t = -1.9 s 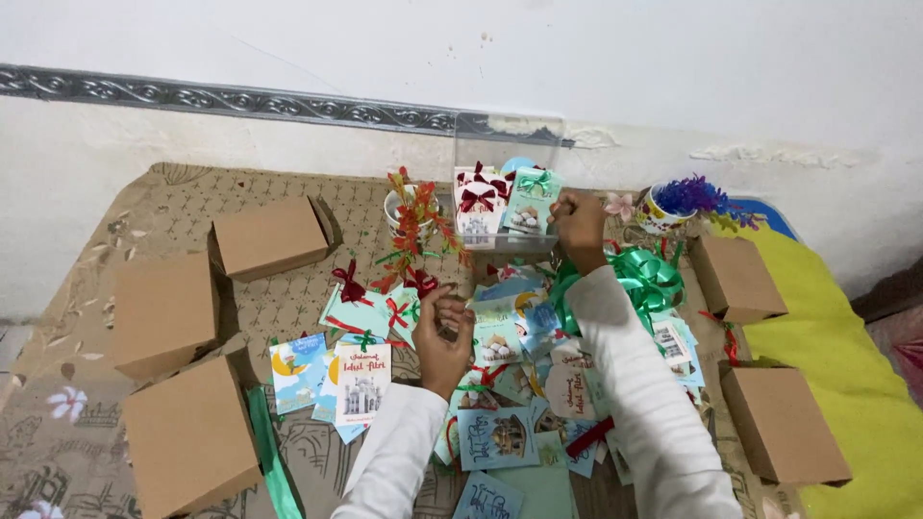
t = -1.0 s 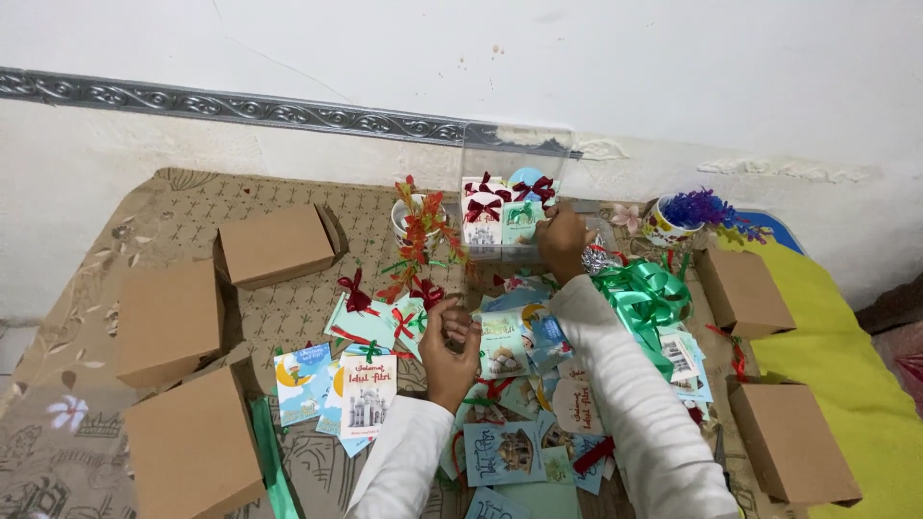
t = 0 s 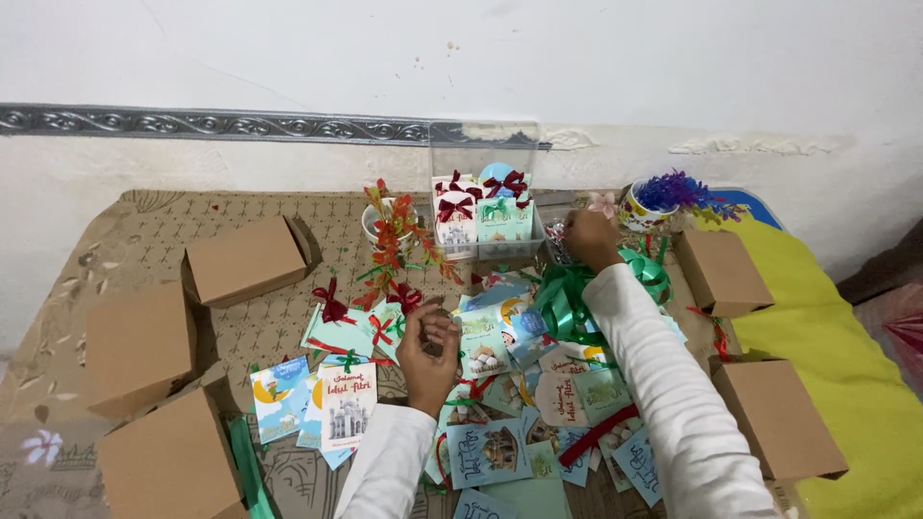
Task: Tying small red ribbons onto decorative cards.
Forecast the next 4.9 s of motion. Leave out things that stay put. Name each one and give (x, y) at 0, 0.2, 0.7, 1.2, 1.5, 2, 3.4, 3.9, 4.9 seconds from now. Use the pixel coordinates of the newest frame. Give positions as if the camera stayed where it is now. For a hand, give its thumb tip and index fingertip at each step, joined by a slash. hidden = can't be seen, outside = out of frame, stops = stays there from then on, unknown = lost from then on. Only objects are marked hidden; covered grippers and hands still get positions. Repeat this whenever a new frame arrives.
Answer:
silver twist tie: hidden hidden hidden (576, 227) (586, 212) hidden (471, 328) stops
left hand: (452, 326)/(438, 305) (452, 326)/(440, 307) (451, 326)/(439, 308) (451, 326)/(440, 308) (451, 326)/(440, 308) (453, 325)/(446, 309) (467, 333)/(472, 333) (461, 327)/(467, 331) (458, 329)/(460, 333)
right hand: (567, 229)/(566, 227) (563, 237)/(565, 235) (571, 231)/(567, 233) (577, 219)/(574, 218) (589, 213)/(585, 209) (504, 272)/(499, 268) (479, 325)/(474, 321) (485, 326)/(476, 322) (483, 325)/(476, 329)

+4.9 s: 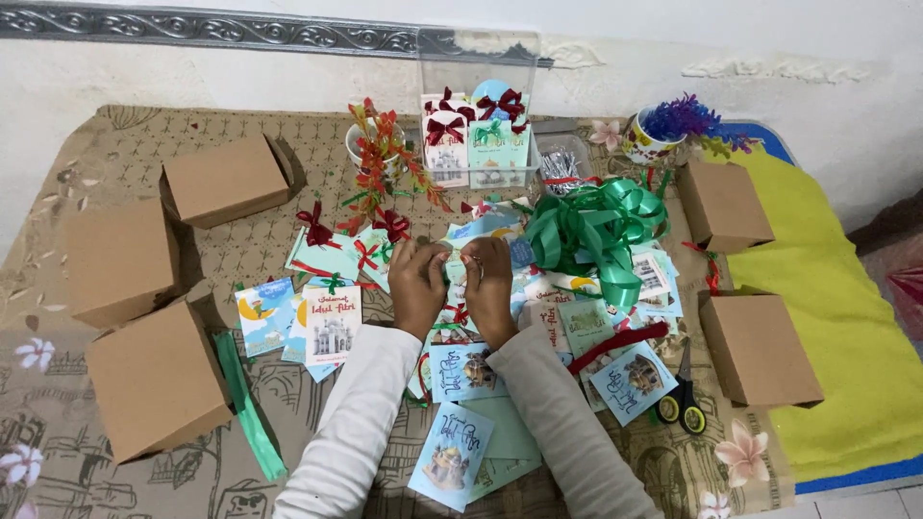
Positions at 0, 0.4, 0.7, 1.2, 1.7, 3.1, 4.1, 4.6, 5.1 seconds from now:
white Idul Fitri mosque card: (332, 324) (332, 324) (332, 324) (332, 324) (332, 324) (332, 324) (383, 271) (447, 258) (436, 270)
silver twist tie: (456, 251) (454, 254) (453, 257) (507, 237) hidden hidden hidden hidden hidden
left hand: (443, 252)/(446, 256) (445, 253)/(452, 254) (445, 252)/(452, 255) (470, 275)/(460, 251) (452, 269)/(455, 241) (459, 263)/(458, 252) (390, 301)/(396, 297) (435, 250)/(425, 240) (430, 247)/(429, 247)
right hand: (469, 250)/(463, 253) (461, 254)/(459, 259) (458, 255)/(456, 262) (513, 237)/(511, 235) (511, 241)/(501, 241) (373, 289)/(383, 268) (406, 232)/(403, 225) (461, 222)/(456, 224) (461, 227)/(453, 222)

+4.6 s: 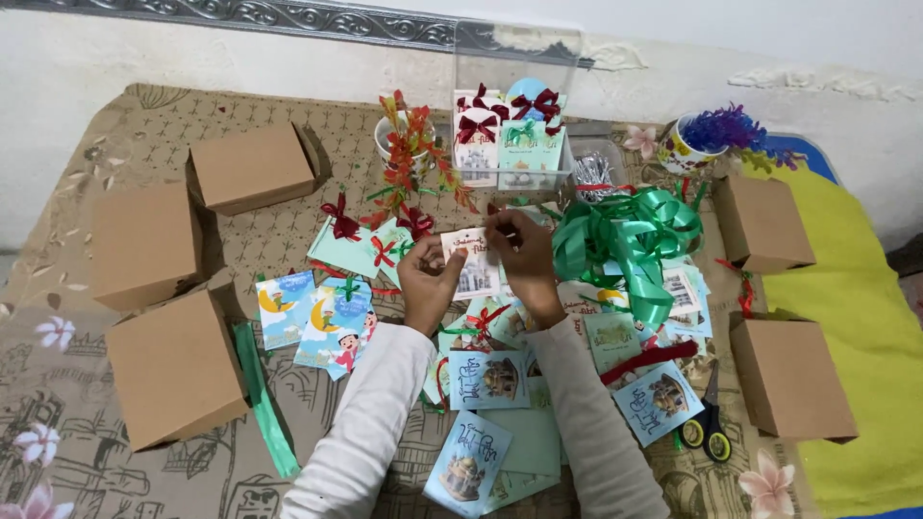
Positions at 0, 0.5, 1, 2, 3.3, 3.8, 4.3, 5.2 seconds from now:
white Idul Fitri mosque card: (475, 262) (462, 273) hidden hidden (465, 287) stops
dark red ribbon bow: (342, 218) (342, 218) (342, 218) (371, 220) (468, 238) (463, 236) (454, 233) (454, 228)
right hand: (491, 225)/(485, 227) (490, 230)/(482, 225) (394, 238)/(389, 223) (385, 227)/(375, 212) (474, 235)/(480, 217) (473, 234)/(480, 214) (464, 246)/(470, 224) (465, 243)/(473, 231)

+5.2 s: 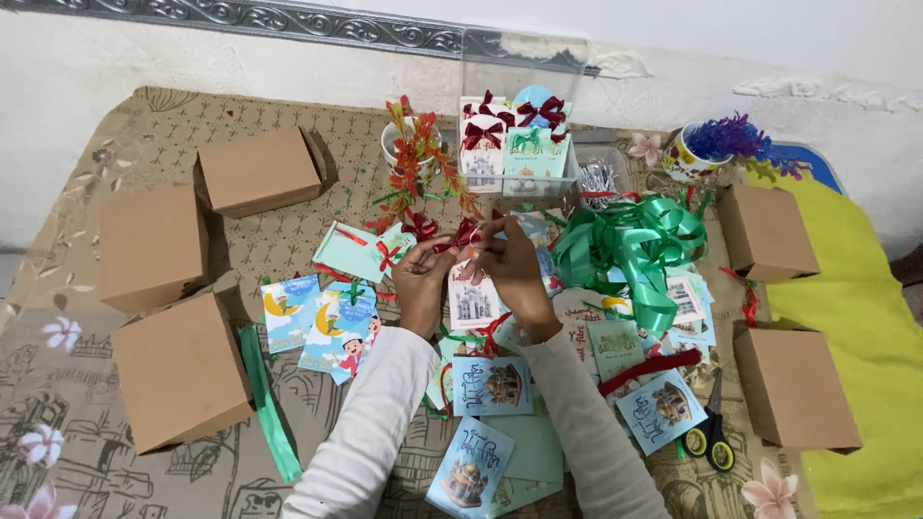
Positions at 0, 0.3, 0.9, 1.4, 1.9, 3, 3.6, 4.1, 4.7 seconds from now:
right hand: (474, 250)/(482, 238) (475, 248)/(471, 241) (473, 252)/(479, 240) (472, 251)/(485, 237) (474, 255)/(486, 233) (462, 252)/(457, 229) (468, 254)/(470, 249) (470, 252)/(470, 251) (477, 250)/(478, 253)

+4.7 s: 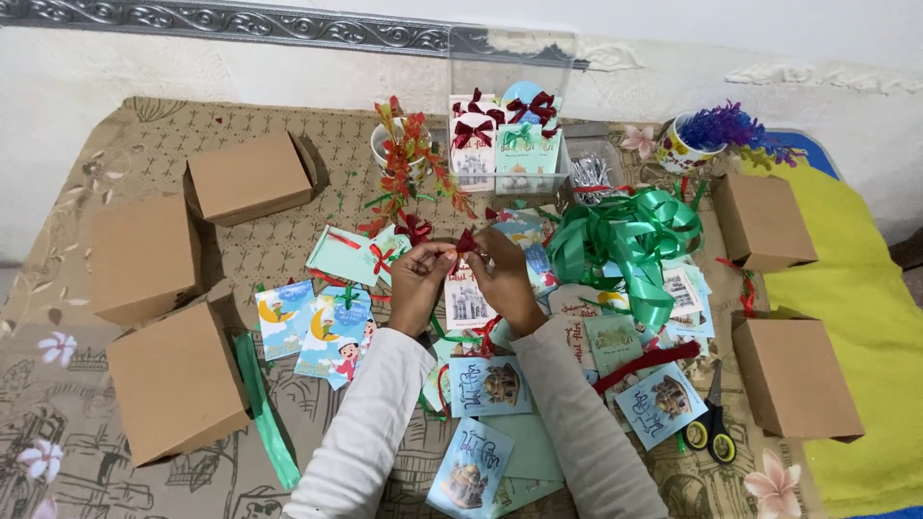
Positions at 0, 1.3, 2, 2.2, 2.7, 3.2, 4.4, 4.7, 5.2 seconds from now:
white Idul Fitri mosque card: (467, 297) (467, 297) (467, 297) (474, 294) (468, 273) (467, 282) (479, 280) stops
dark red ribbon bow: (464, 244) (463, 239) (502, 228) (516, 239) (507, 245) (490, 248) stops
left hand: (456, 253)/(453, 246) (451, 252)/(452, 246) (473, 277)/(461, 240) (463, 275)/(464, 259) (452, 254)/(446, 242) (463, 256)/(435, 219) (482, 274)/(464, 247) (479, 269)/(461, 251) (467, 263)/(453, 247)
right hand: (470, 249)/(471, 253) (463, 250)/(465, 257) (494, 231)/(489, 234) (511, 244)/(503, 242) (506, 251)/(505, 247) (493, 255)/(493, 257) (487, 250)/(503, 230) (491, 247)/(500, 230) (491, 248)/(495, 239)

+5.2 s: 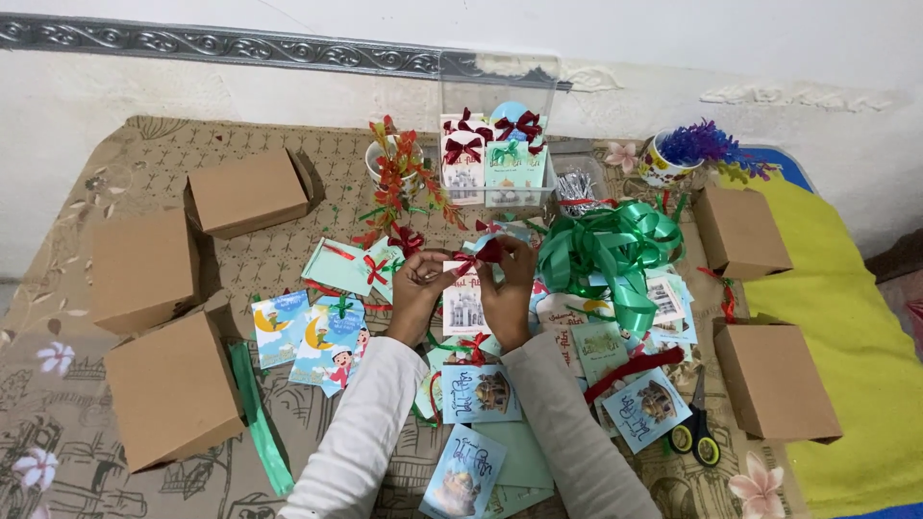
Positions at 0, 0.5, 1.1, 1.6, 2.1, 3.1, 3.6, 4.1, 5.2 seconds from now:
white Idul Fitri mosque card: (463, 291) (462, 292) (461, 293) (461, 293) (462, 286) (462, 280) (462, 276) (457, 262) (456, 257)
right hand: (480, 257)/(483, 248) (476, 259)/(477, 253) (471, 261)/(472, 260) (472, 261)/(471, 259) (475, 261)/(479, 256) (478, 262)/(477, 257) (474, 261)/(475, 253) (464, 264)/(461, 266) (463, 267)/(467, 257)

